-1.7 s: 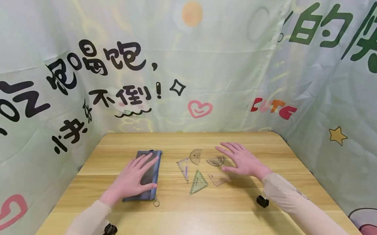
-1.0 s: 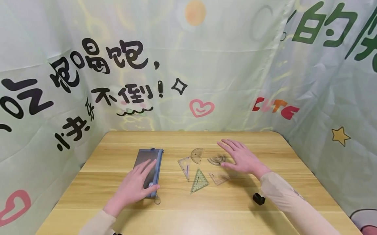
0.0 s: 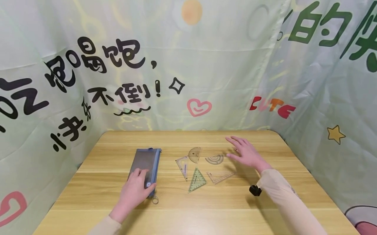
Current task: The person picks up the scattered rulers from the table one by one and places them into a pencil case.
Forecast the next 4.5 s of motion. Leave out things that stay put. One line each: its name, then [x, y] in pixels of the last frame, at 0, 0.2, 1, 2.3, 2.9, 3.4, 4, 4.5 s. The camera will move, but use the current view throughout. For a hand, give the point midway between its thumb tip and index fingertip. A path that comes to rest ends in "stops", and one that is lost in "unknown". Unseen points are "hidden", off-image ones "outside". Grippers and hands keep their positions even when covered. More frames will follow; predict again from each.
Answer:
left hand: [154, 179] [155, 180] [155, 184] [145, 180] [145, 181] stops
right hand: [230, 147] [233, 145] [235, 144] [238, 143] [240, 147] [242, 152] [245, 154] [247, 156]

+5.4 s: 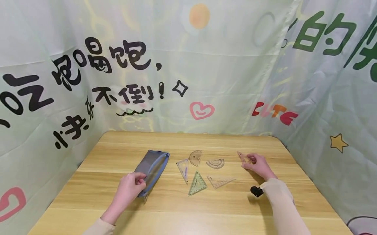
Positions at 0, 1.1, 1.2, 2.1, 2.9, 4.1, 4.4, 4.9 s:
small clear pink triangle ruler: [243, 157] [242, 157] [242, 157] [235, 155] [219, 151] [192, 150] [187, 151] [180, 155]
left hand: [147, 182] [146, 178] [146, 177] [146, 177] [145, 175] [149, 174] stops
right hand: [248, 161] [250, 159] [250, 158] [243, 152] [226, 149] [199, 147] [193, 150] [187, 154]

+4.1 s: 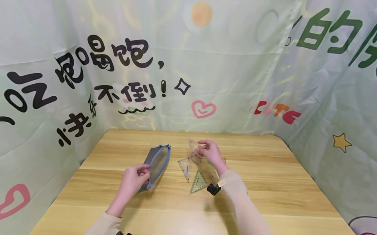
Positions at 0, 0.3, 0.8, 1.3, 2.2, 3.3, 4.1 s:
small clear pink triangle ruler: [194, 148] [188, 150] [181, 153] [177, 158] [168, 162] [163, 169] hidden
left hand: [151, 172] [152, 173] [153, 173] [156, 173] stops
right hand: [200, 146] [195, 149] [188, 153] [182, 156] [174, 161] [168, 164] [172, 162]

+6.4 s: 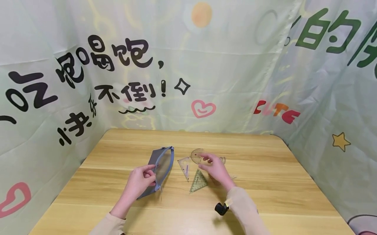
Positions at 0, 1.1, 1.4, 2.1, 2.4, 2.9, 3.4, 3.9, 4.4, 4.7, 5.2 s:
right hand: [202, 161] [213, 165] [215, 168] [220, 173] [220, 177] [221, 179] stops

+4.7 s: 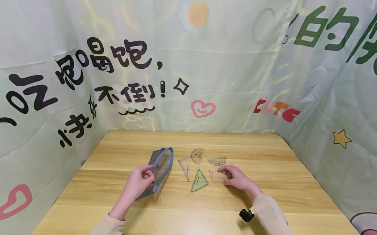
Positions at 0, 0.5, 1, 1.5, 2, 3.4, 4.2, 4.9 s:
long clear pink triangle ruler: [218, 178] [218, 178] [218, 177] [218, 176] [216, 176] [212, 172] [202, 169] [192, 163]
right hand: [223, 178] [223, 179] [223, 178] [223, 178] [221, 177] [219, 170] [209, 166] [199, 161]

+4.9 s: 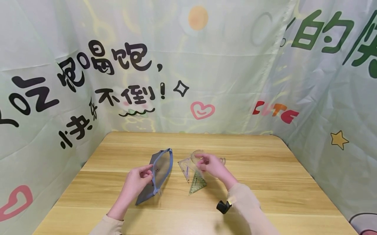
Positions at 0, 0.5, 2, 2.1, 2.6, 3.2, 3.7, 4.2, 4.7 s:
long clear pink triangle ruler: [192, 164] [185, 162] [173, 163] [172, 163] [167, 164] [165, 164] [165, 165] [165, 166] hidden
right hand: [199, 162] [194, 160] [179, 160] [178, 160] [174, 161] [172, 159] [171, 160] [172, 160] [176, 159]

